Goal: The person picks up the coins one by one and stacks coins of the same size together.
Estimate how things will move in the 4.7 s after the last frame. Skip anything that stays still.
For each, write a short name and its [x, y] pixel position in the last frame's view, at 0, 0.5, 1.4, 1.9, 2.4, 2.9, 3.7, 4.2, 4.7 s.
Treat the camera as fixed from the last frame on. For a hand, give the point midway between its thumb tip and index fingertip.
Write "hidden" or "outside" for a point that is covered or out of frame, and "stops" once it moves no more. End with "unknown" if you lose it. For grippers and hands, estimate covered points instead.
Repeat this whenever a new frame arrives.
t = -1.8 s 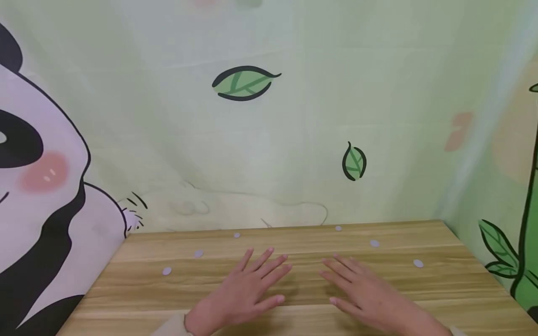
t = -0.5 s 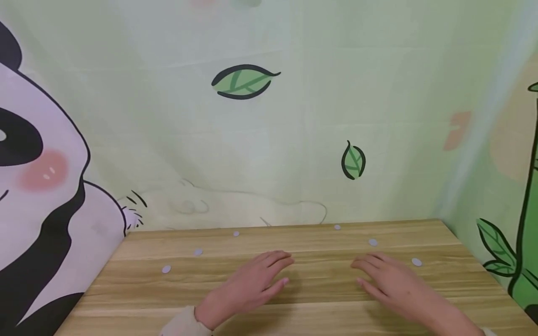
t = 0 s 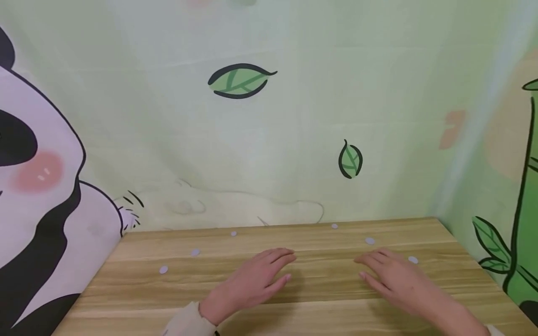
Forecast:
left hand: [289, 257] [295, 253] [311, 251] [322, 250] [335, 244] [342, 233] [343, 234] [348, 233] [343, 225]
right hand: [346, 259] [353, 256] [368, 251] [366, 250] [371, 246] [370, 242] [368, 237] [365, 233] [360, 231]

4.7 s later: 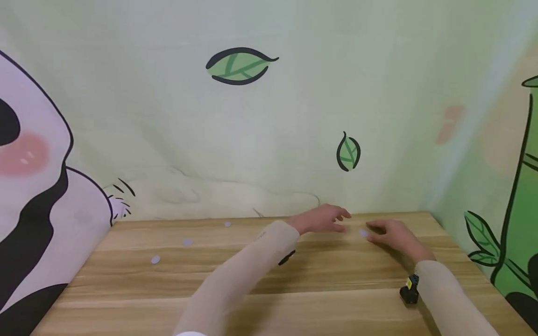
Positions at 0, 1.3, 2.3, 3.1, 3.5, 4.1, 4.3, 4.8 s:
left hand: [339, 218] [349, 231] stops

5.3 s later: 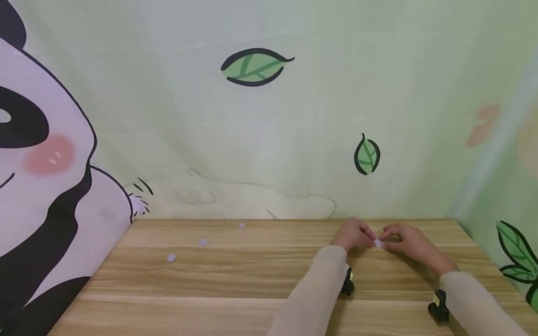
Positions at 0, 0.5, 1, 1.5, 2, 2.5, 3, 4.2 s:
medium silver coin: [378, 243] [377, 244] [374, 246] [368, 246] [359, 250] [355, 252] [353, 252] [332, 258]
left hand: [363, 237] [362, 237] [359, 239] [354, 239] [347, 241] [345, 243] [341, 245] [323, 251]
right hand: [368, 237] [366, 238] [362, 240] [359, 241] [351, 243] [348, 245] [344, 246] [325, 250]

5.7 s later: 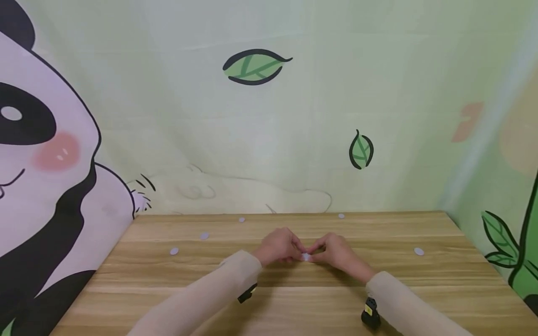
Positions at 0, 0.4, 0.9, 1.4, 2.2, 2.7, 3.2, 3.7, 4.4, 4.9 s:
medium silver coin: [306, 257] [300, 260] [296, 264] stops
left hand: [299, 249] [293, 253] [290, 257] [290, 257] [291, 257] [289, 258] [288, 257] [289, 257] [284, 253] [249, 231]
right hand: [302, 249] [296, 252] [293, 256] stops

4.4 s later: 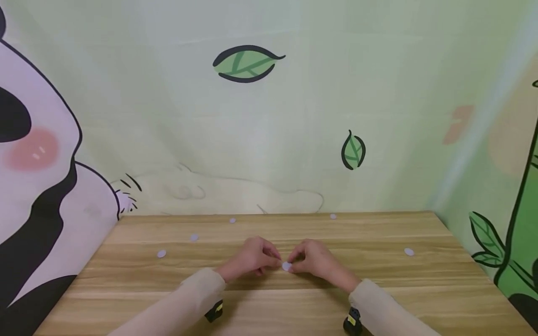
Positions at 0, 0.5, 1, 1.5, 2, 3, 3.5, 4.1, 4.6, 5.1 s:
left hand: [276, 254] [240, 233] [207, 220] [193, 223] [193, 226] [198, 232] [198, 232] [198, 232] [199, 232] [202, 228]

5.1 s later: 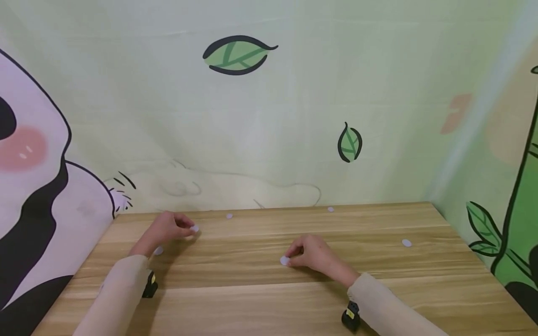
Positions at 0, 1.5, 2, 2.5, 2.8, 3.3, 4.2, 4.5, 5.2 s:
medium silver coin: [195, 228] [208, 225] [211, 226] [215, 227] [218, 227] [225, 229] [230, 234] [232, 234] [239, 237]
left hand: [199, 225] [210, 222] [213, 223] [216, 224] [219, 224] [226, 225] [230, 230] [233, 230] [241, 233]

